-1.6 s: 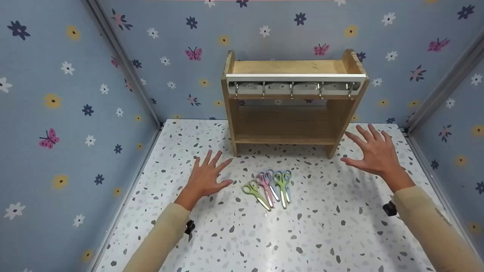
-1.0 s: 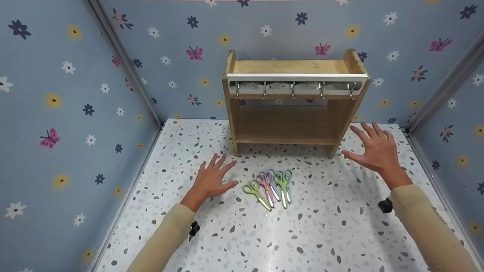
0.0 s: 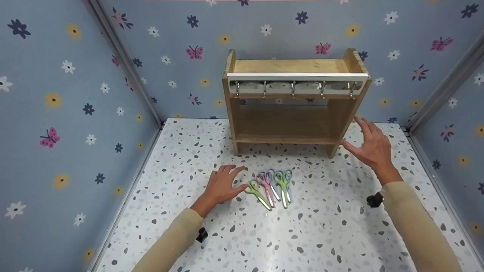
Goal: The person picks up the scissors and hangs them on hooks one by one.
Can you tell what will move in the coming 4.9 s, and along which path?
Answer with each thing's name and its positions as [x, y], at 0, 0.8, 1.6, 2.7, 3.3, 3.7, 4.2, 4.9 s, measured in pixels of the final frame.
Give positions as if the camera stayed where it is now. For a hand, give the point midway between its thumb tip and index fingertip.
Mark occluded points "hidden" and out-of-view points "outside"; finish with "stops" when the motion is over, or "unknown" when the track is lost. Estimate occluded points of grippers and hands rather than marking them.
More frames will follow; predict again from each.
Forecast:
green-handled scissors: [256, 193] [256, 193] [256, 193] [259, 193] [258, 192] [256, 190] [255, 189] [249, 186]
left hand: [240, 173] [246, 188] [248, 187] [251, 185] [250, 184] [248, 182] [247, 184] [241, 187]
right hand: [343, 127] [343, 122] [341, 120] [336, 117] [338, 119] stops

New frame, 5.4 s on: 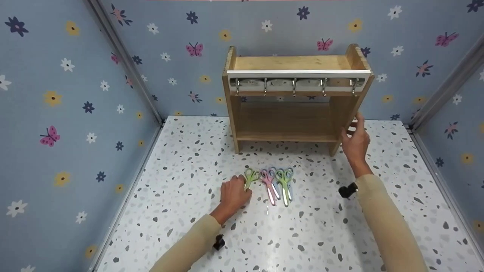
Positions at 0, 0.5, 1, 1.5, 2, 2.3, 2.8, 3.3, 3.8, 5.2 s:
green-handled scissors: [248, 184] [248, 182] [248, 181] [247, 181] [247, 180] [246, 178] [245, 169] [245, 159] [244, 151] [237, 129]
left hand: [240, 183] [240, 182] [240, 180] [240, 180] [240, 178] [239, 176] [238, 169] [237, 161] [236, 153] [230, 132]

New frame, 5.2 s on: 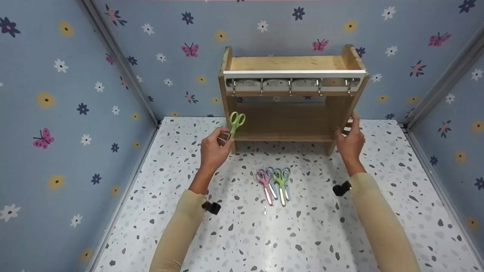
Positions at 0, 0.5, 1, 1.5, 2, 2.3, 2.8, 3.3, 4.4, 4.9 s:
green-handled scissors: [234, 129] [231, 121] [231, 115] [227, 111] [227, 111] [228, 112] [229, 112] [232, 110] stops
left hand: [227, 133] [226, 125] [224, 119] [221, 115] [221, 114] [223, 115] [225, 115] [226, 115] stops

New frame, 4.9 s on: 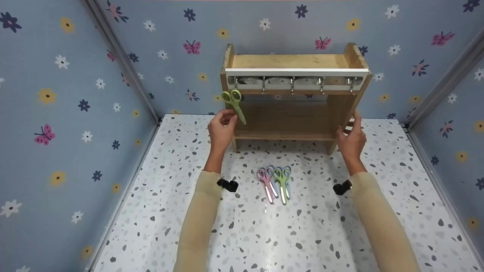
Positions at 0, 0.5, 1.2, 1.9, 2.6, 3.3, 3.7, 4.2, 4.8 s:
left hand: [230, 111] [231, 118] [236, 128] [247, 139] [250, 150] [255, 164] [258, 172] [258, 177] [259, 177]

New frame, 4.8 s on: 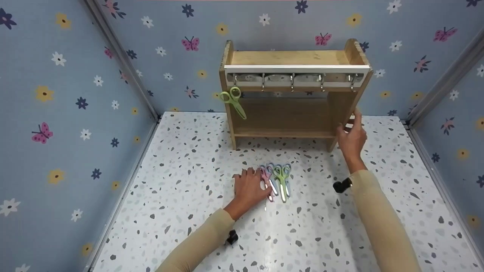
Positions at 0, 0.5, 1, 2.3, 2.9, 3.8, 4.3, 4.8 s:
pink-handled scissors: [266, 182] [265, 181] [263, 176] [266, 174] [267, 174] [267, 165] [269, 162] [269, 157]
left hand: [259, 175] [258, 179] [255, 177] [257, 176] [257, 175] [259, 167] [261, 163] [261, 159]

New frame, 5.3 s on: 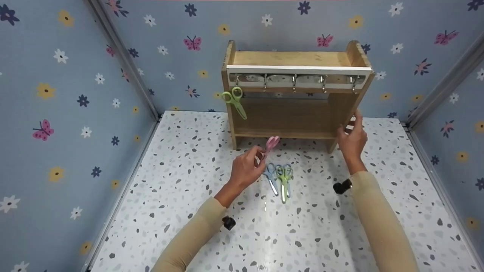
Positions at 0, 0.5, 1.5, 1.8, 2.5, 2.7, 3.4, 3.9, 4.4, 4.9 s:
pink-handled scissors: [268, 151] [266, 146] [262, 135] [261, 132] [262, 123] [262, 120] [261, 110] [260, 106] stops
left hand: [259, 152] [257, 148] [255, 137] [255, 134] [256, 126] [256, 124] [256, 114] [256, 110] stops

